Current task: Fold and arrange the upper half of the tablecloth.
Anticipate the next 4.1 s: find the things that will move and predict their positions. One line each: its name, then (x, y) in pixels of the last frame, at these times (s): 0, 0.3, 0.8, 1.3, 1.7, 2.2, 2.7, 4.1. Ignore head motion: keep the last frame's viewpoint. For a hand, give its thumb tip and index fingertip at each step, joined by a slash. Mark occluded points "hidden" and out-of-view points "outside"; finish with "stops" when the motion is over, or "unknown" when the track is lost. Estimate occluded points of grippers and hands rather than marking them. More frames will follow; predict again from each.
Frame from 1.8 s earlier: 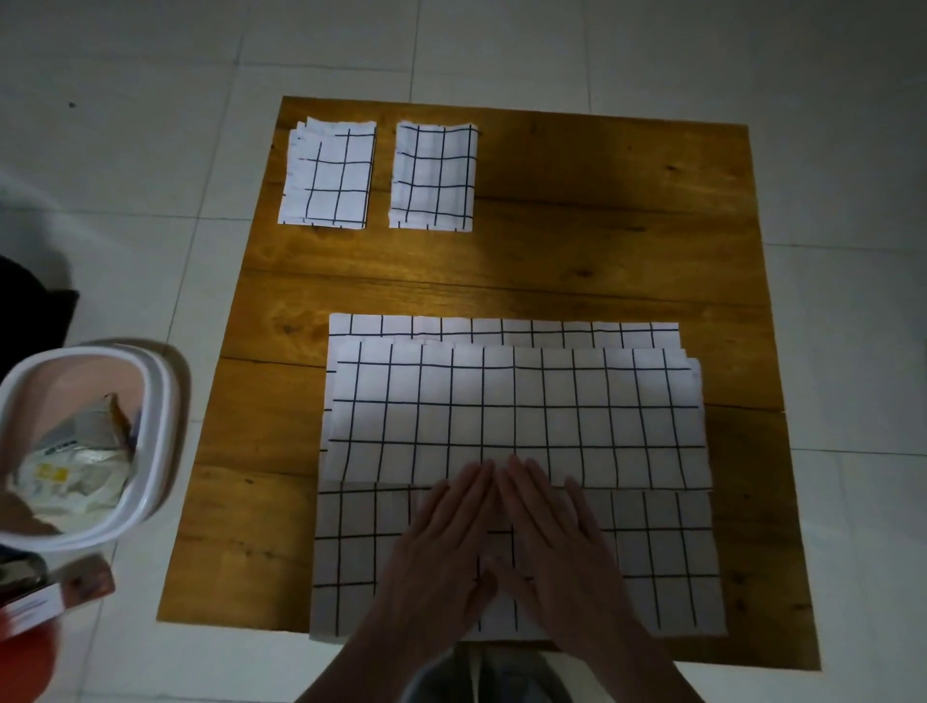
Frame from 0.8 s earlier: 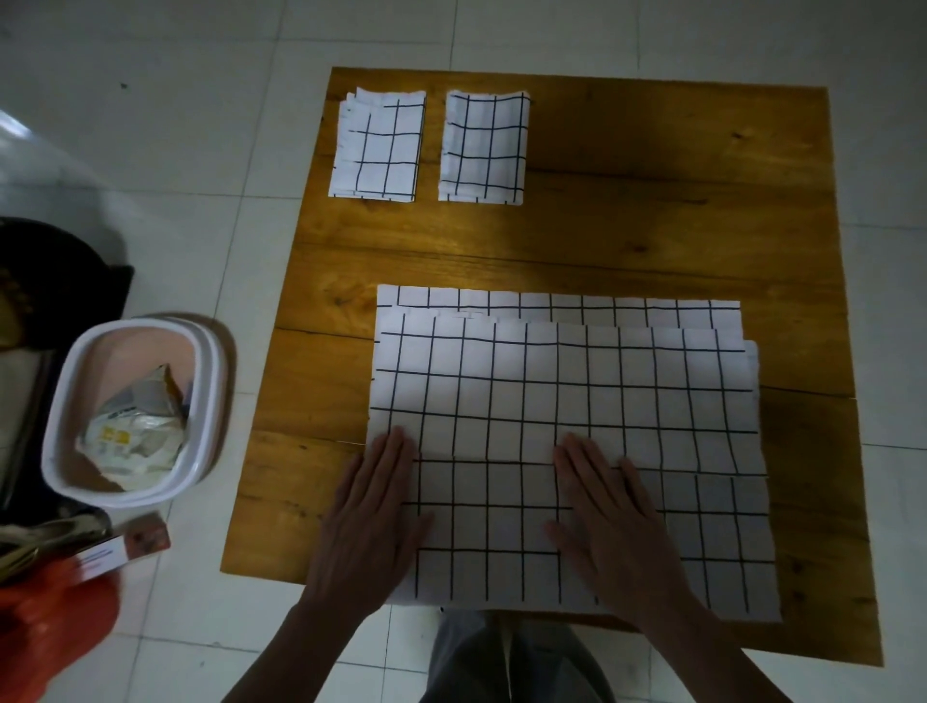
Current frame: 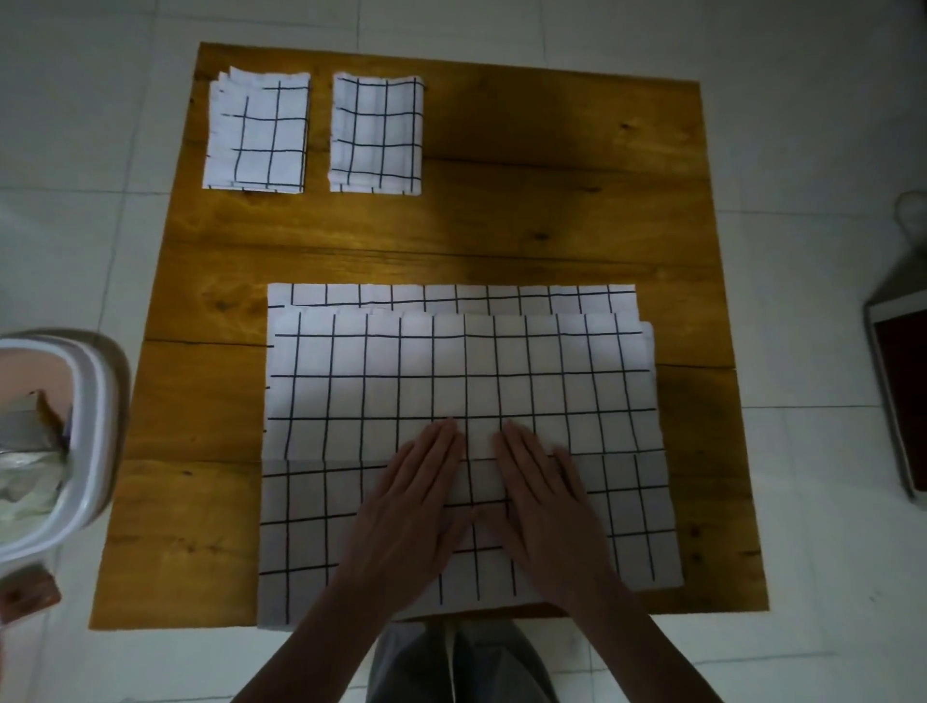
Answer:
white grid-patterned cloth: (463, 387) (463, 387) (463, 387) (460, 391) (463, 391) (485, 400) (485, 396) (394, 407)
left hand: (469, 502)/(451, 437) (471, 500)/(452, 436) (471, 505)/(464, 444) (483, 509)/(467, 444) (483, 509)/(466, 446) (508, 527)/(492, 461) (515, 519)/(492, 453) (346, 509)/(312, 451)
right hand: (491, 498)/(505, 439) (578, 487)/(603, 434) (607, 478)/(633, 429) (624, 431)/(655, 423) (640, 415)/(647, 430) (678, 414)/(677, 415) (633, 409)/(620, 444) (333, 478)/(348, 429)

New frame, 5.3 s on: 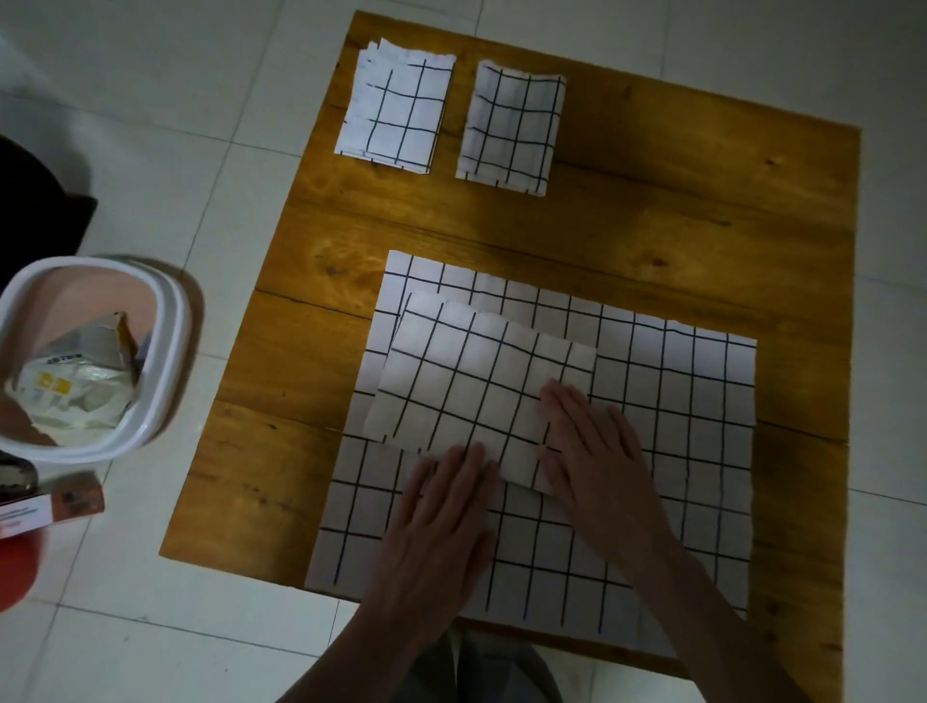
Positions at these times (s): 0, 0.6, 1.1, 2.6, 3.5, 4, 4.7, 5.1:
white grid-patterned cloth: (484, 391) (518, 386) (515, 388) (523, 396) (554, 422) (562, 411) (565, 398) (566, 398)
left hand: (491, 524)/(485, 465) (511, 520)/(498, 455) (497, 541)/(488, 479) (448, 545)/(465, 487) (474, 456)/(479, 462) (488, 401)/(493, 401) (502, 363)/(490, 347) (549, 459)/(540, 400)
right hand: (546, 446)/(550, 394) (538, 506)/(548, 450) (500, 542)/(512, 464) (588, 486)/(583, 465) (625, 459)/(623, 448) (625, 421)/(624, 418) (640, 381)/(649, 377) (543, 461)/(560, 402)

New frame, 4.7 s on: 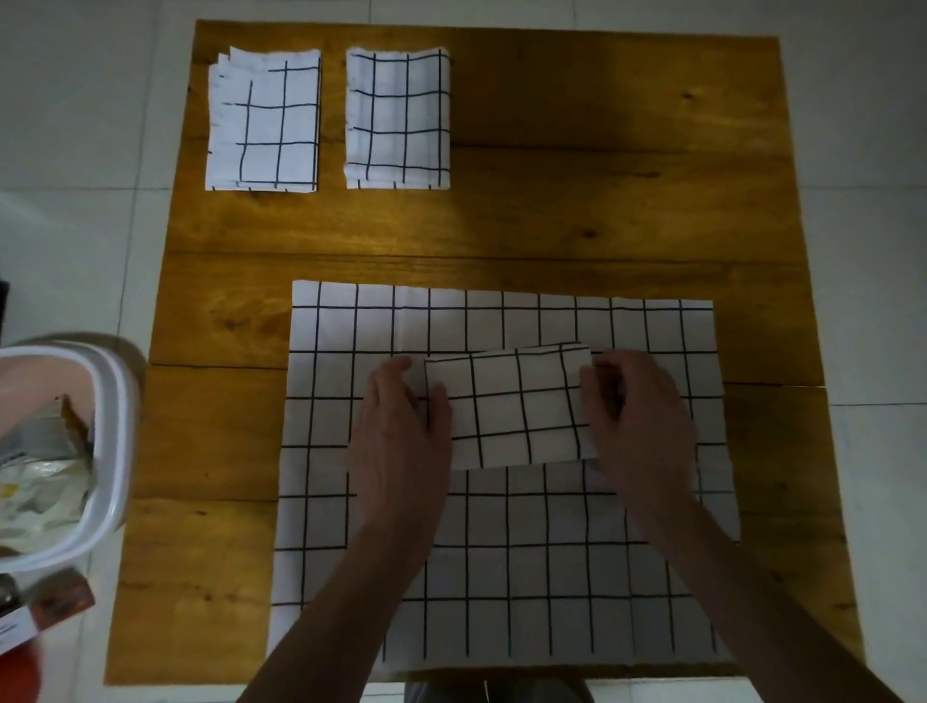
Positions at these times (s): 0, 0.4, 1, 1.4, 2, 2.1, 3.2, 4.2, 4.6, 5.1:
white grid-patterned cloth: (513, 409) (514, 409) (512, 408) (511, 408) (522, 417) (524, 419) (565, 477) hidden hidden hidden
left hand: (435, 387)/(419, 371) (507, 481)/(487, 417) (478, 478)/(452, 411) (485, 480)/(454, 409) (482, 468)/(465, 406) (483, 469)/(462, 409) (473, 455)/(457, 532) unknown
right hand: (589, 372)/(600, 365) (501, 485)/(508, 415) (547, 473)/(567, 402) (566, 466)/(587, 397) (522, 404)/(517, 355) (521, 402)/(520, 360) (615, 450)/(625, 453) unknown

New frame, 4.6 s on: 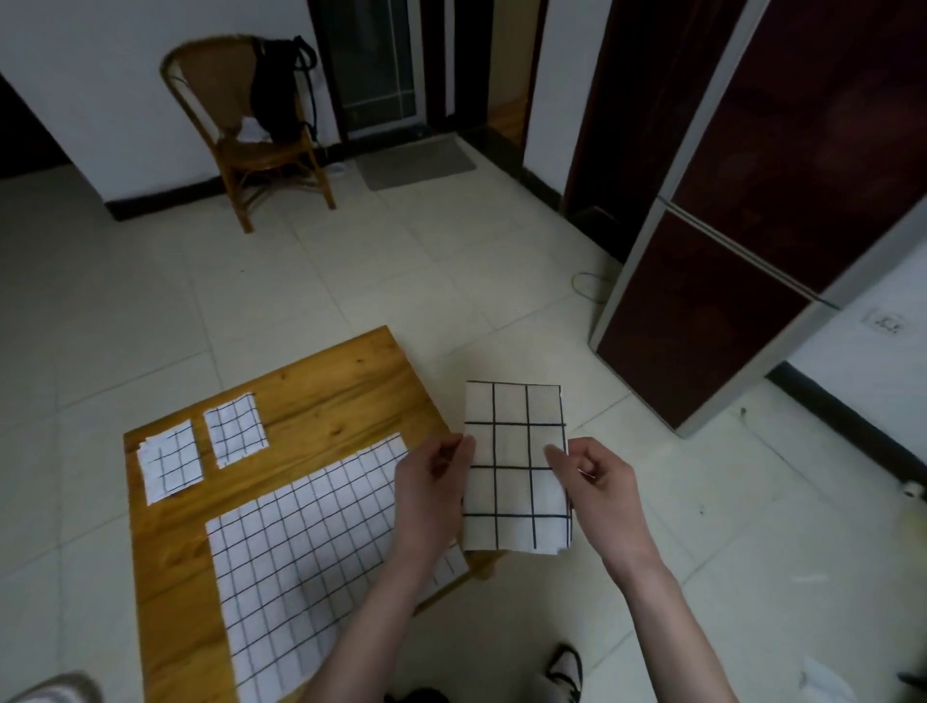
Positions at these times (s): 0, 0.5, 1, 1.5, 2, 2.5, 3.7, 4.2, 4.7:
white grid-patterned cloth: (516, 467) (657, 402) (649, 320) (576, 232) (513, 194) (452, 145) (263, 119) (182, 135) (138, 150)
left hand: (468, 439)/(479, 445) (610, 383)/(620, 391) (614, 305)/(627, 317) (544, 220)/(551, 226) (485, 183)/(490, 191) (429, 136)/(435, 140) (239, 115)/(247, 115) (161, 132)/(165, 131) (135, 151)/(141, 154)
right hand: (550, 447)/(572, 479) (691, 391)/(692, 404) (675, 307)/(677, 317) (596, 220)/(600, 227) (532, 183)/(533, 183) (463, 133)/(465, 132) (265, 97)/(269, 100) (181, 119)/(187, 119) (118, 139)/(119, 140)

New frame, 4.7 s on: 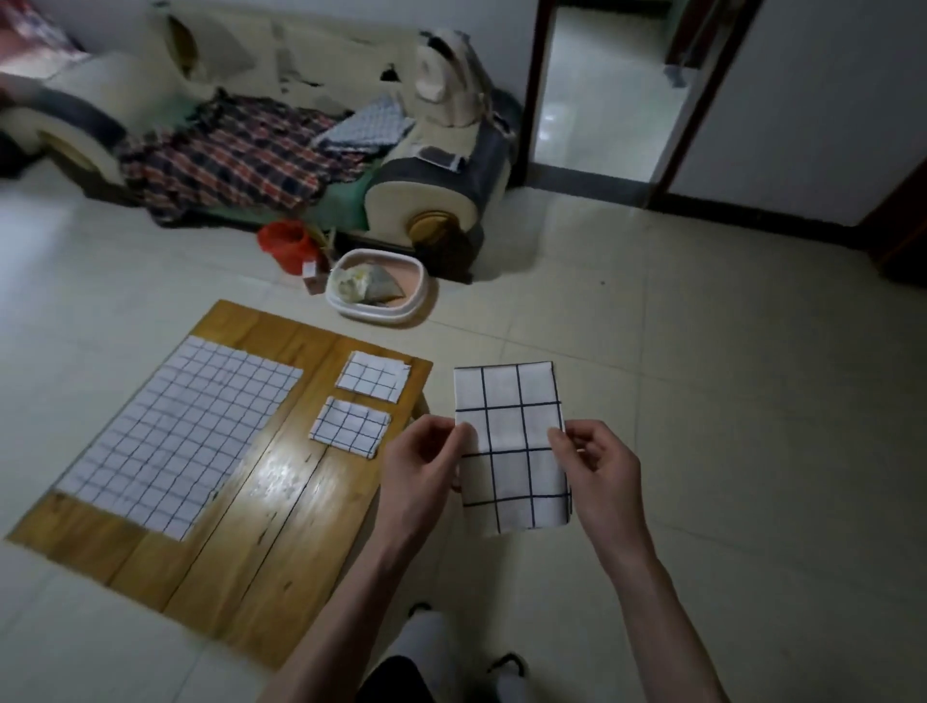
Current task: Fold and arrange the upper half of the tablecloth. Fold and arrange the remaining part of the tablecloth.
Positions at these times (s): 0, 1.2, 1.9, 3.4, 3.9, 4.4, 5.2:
white grid-patterned cloth: (511, 448) (286, 409) (303, 467) (320, 484) stops
left hand: (466, 428)/(469, 438) (225, 417)/(236, 414) (276, 485)/(259, 483) (289, 501)/(277, 500) (211, 490)/(172, 503) outside outside
right hand: (553, 432)/(554, 434) (287, 368)/(286, 369) (299, 437)/(293, 432) (316, 453)/(315, 449) (235, 458)/(216, 441) (39, 557)/(7, 513) outside

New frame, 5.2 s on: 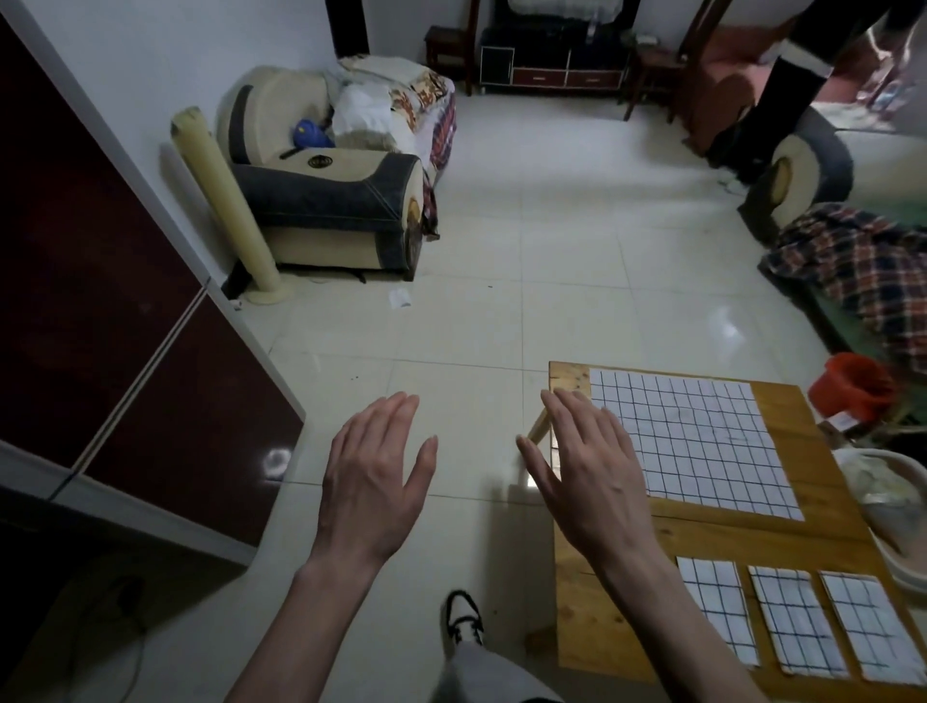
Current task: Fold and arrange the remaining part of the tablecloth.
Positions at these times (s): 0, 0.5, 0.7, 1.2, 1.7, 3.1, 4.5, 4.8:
left hand: (426, 439)/(409, 400) (444, 315)/(439, 293) (466, 273)/(461, 256) (505, 214)/(506, 204) (523, 154)/(532, 151) (754, 155)/(770, 155) (774, 292)/(786, 307) (739, 349)/(746, 368)
right hand: (527, 440)/(552, 397) (515, 334)/(539, 314) (524, 293)/(548, 278) (555, 233)/(580, 224) (561, 172)/(587, 170) (762, 177)/(790, 189) (723, 292)/(719, 319) (688, 340)/(680, 365)

